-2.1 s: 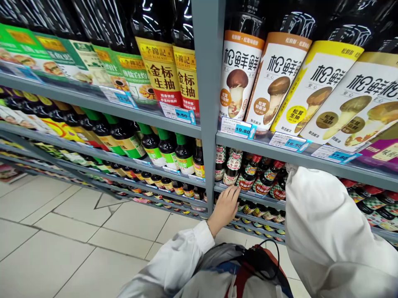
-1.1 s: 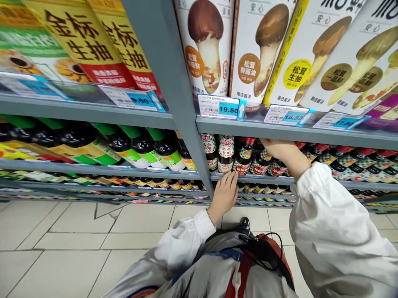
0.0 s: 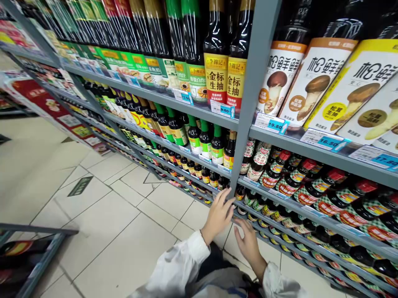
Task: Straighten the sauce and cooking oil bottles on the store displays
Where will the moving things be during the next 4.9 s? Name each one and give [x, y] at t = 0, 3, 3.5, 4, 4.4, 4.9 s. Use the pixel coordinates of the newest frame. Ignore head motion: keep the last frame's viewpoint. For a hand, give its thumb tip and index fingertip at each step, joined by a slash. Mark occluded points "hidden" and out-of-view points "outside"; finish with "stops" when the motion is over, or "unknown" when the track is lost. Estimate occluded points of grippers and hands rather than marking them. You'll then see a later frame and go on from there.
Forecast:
right hand: [237, 226]/[232, 221] [257, 150]/[268, 154] [256, 148]/[269, 153] [257, 148]/[270, 152] [256, 149]/[270, 151] [210, 155]/[211, 142]

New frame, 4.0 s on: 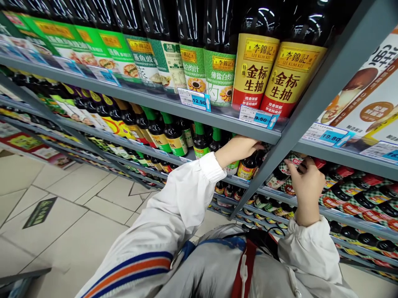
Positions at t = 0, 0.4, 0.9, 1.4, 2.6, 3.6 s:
left hand: [261, 146]/[264, 142] [258, 151]/[263, 141] [195, 146]/[194, 136] [203, 134]/[202, 127] [206, 136]/[201, 128] [202, 137]/[202, 130]
right hand: [286, 158]/[297, 159] [286, 160]/[297, 158] [244, 178]/[250, 165] [232, 143]/[243, 147] [216, 143]/[229, 139] [208, 132]/[220, 143]

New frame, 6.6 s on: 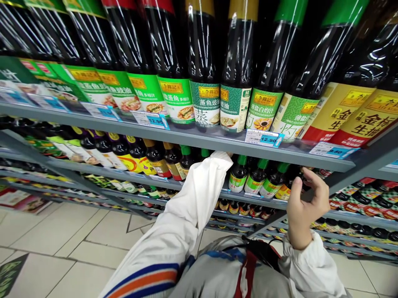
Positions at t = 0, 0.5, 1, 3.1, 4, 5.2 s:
right hand: [297, 179]/[304, 171] [296, 187]/[302, 178] [292, 185]/[297, 178] [319, 199]/[322, 195] [237, 188]/[237, 179] [202, 178]/[215, 171]

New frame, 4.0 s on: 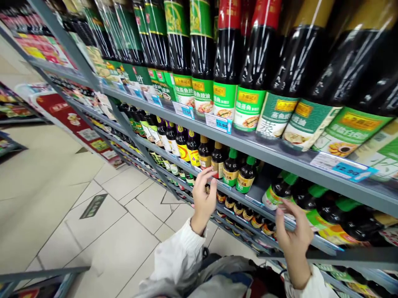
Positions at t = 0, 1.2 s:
left hand: [214, 178]/[217, 173] [234, 163]/[231, 152]
right hand: [278, 210]/[282, 201] [238, 183]/[251, 180]

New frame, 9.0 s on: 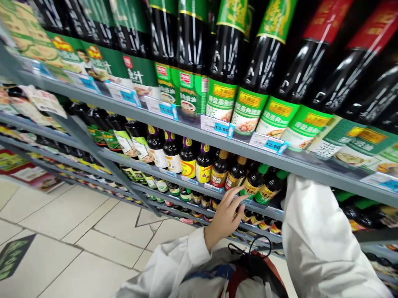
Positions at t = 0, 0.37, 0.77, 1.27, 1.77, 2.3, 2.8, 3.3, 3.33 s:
dark sauce bottle with green cap and gold-green label: [271, 185] [271, 185] [271, 187] [278, 188] [279, 190] [273, 186] stops
left hand: [243, 205]/[250, 197] [260, 214]/[268, 206] [262, 211]/[268, 204] [274, 209]/[276, 195] [280, 203]/[272, 183] [276, 201]/[265, 182] [256, 195]/[247, 182] [257, 197]/[251, 183] [257, 197]/[251, 184]

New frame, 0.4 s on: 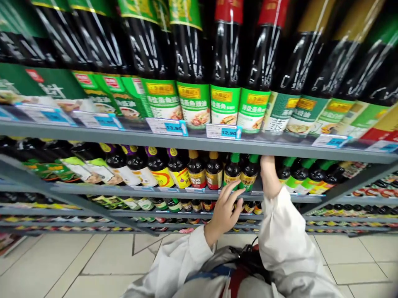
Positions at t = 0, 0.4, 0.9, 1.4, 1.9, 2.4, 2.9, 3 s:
left hand: [240, 200]/[246, 190] [241, 196]/[246, 188] [253, 192]/[252, 179] [261, 184]/[250, 169] [258, 184]/[244, 170] [238, 184]/[226, 174] [241, 186]/[232, 174] [241, 186]/[232, 175]

